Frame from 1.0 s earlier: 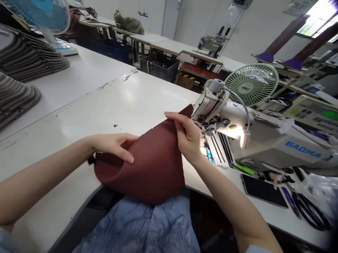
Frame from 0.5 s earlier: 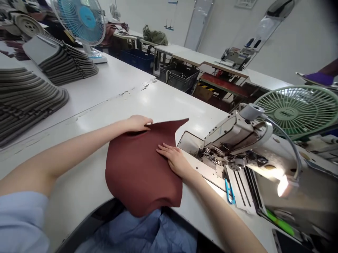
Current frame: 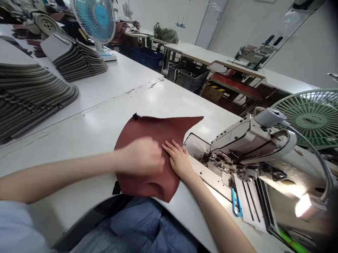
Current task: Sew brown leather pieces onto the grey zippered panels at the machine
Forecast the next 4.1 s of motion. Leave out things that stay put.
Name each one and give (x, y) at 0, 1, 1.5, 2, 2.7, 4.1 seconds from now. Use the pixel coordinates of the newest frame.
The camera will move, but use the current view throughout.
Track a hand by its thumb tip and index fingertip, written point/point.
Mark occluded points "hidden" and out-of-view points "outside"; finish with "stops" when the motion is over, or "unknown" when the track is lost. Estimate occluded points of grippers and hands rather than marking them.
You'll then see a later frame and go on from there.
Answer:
brown leather piece: (151, 156) (138, 153) (139, 150) (137, 162) (160, 220) (173, 215)
grey panel with white strips: hidden outside outside (66, 106) (172, 152) (188, 151)
left hand: (159, 161)/(162, 155) (95, 190)/(116, 199) (61, 158)/(82, 140) unknown
right hand: (173, 155)/(163, 146) (176, 148)/(166, 137) (171, 140)/(166, 132) (171, 144)/(164, 136) (188, 189)/(178, 180) (191, 198)/(183, 182)

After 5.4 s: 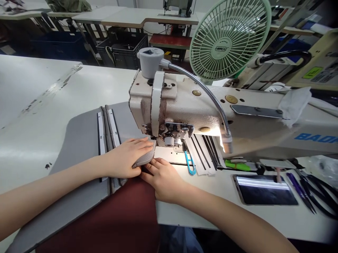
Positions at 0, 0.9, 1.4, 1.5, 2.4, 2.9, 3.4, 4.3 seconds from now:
brown leather piece: (119, 221) (118, 215) (117, 214) (116, 213) (122, 216) (88, 210) (80, 185) (116, 191)
grey panel with white strips: (98, 149) (104, 145) (105, 141) (104, 140) (100, 148) (100, 148) (105, 142) (104, 135)
left hand: (137, 165)/(153, 150) (137, 160)/(150, 152) (125, 157)/(148, 149) (129, 155)/(147, 149) (145, 153)/(147, 155) (149, 149)/(148, 151) (130, 174)/(146, 155) (141, 160)/(154, 148)
right hand: (149, 184)/(138, 172) (153, 173)/(145, 163) (154, 175)/(145, 154) (153, 174)/(146, 153) (147, 168)/(146, 163) (139, 179)/(140, 171) (141, 184)/(139, 171) (140, 194)/(133, 181)

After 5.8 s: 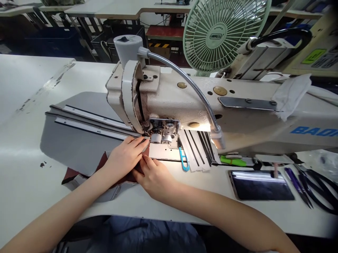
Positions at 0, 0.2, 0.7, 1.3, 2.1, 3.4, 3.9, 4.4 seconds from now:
brown leather piece: (106, 169) (105, 167) (106, 163) (100, 164) (131, 160) (106, 136) (107, 125) (108, 121)
grey panel with white strips: (87, 132) (86, 132) (85, 129) (83, 124) (83, 119) (81, 99) (88, 94) (92, 92)
left hand: (142, 151)/(146, 147) (142, 148)/(145, 144) (140, 148)/(145, 147) (140, 148)/(141, 153) (123, 152)/(132, 151) (139, 146)/(143, 149) (138, 139)/(141, 143) (140, 131)/(143, 135)
right hand: (141, 176)/(136, 167) (142, 176)/(135, 168) (141, 173)/(134, 165) (142, 169)/(137, 161) (131, 191)/(122, 177) (129, 173)/(132, 156) (129, 167)/(132, 148) (133, 158)/(135, 142)

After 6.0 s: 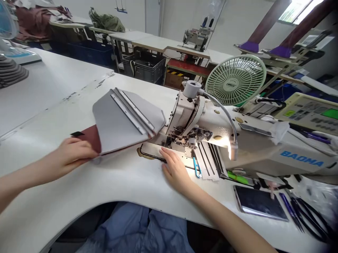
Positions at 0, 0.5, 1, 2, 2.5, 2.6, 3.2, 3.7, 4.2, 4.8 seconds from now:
brown leather piece: (91, 138) (49, 181) (54, 204) (99, 193) (90, 204) (89, 206) (102, 197) (111, 191) (112, 192) (111, 194)
grey panel with white strips: (127, 121) (113, 131) (120, 142) (131, 138) (128, 139) (129, 140) (134, 139) stops
white strip with black edge: hidden hidden hidden hidden (211, 208) (203, 221) (156, 210) (159, 203) (200, 216) (172, 213)
right hand: (166, 162)/(159, 150) (146, 160)/(146, 161) (155, 165)/(151, 163) (190, 154)/(193, 153) (222, 226)/(224, 238) outside (163, 174)/(160, 167) (167, 185)/(164, 183) (206, 231)/(208, 242) (175, 178)/(168, 177)

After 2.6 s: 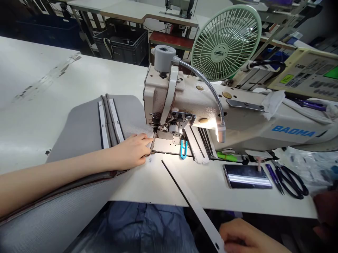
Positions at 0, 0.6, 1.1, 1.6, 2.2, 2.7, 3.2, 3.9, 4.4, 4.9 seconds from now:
brown leather piece: (55, 221) (65, 211) (77, 202) (80, 203) (80, 204) (74, 204) (76, 202) (73, 205) (70, 208) (70, 210)
grey panel with white strips: (101, 136) (105, 135) (110, 133) (108, 133) (106, 134) (109, 134) (110, 132) (109, 134) (107, 133) (105, 133)
white strip with black edge: (194, 204) (144, 204) (145, 198) (190, 202) (160, 205) (143, 197) (145, 196) (144, 197) (145, 193) (144, 193)
left hand: (143, 155)/(140, 159) (145, 153)/(138, 155) (145, 153)/(137, 156) (144, 154)/(136, 156) (146, 154)/(137, 157) (146, 153)/(137, 156) (145, 152)/(138, 157) (147, 154)/(139, 158) (147, 151)/(141, 154) (148, 149)/(144, 154)
right hand: (224, 245)/outside (150, 166)/(146, 159) (154, 177)/(152, 175) (195, 217)/(198, 225) (161, 169)/(155, 168) (150, 166)/(145, 159) (150, 166)/(145, 157) (149, 166)/(145, 158) (151, 161)/(147, 155) (151, 162)/(147, 156)

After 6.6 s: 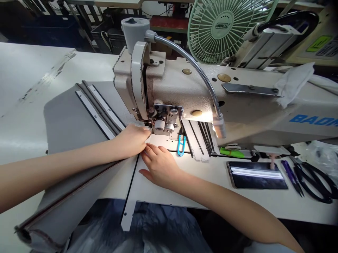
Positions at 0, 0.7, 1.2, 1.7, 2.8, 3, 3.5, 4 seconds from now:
brown leather piece: (71, 211) (83, 207) (81, 198) (92, 183) (85, 157) (86, 155) (89, 142) (101, 136)
grey panel with white strips: (87, 126) (84, 130) (87, 125) (89, 119) (91, 112) (89, 109) (94, 101) (95, 97)
white strip with black edge: (134, 184) (142, 166) (140, 162) (144, 152) hidden hidden hidden hidden
left hand: (143, 139)/(144, 141) (137, 152)/(144, 147) (143, 140)/(148, 137) (141, 142)/(149, 136) (142, 147)/(146, 143) (142, 143)/(148, 139) (146, 144)/(146, 142) (139, 140)/(147, 139)
right hand: (140, 172)/(142, 152) (136, 199)/(135, 179) (134, 186)/(135, 168) (140, 168)/(140, 158) (145, 163)/(144, 161) (145, 160)/(145, 160) (149, 150)/(147, 152) (151, 148)/(148, 146)

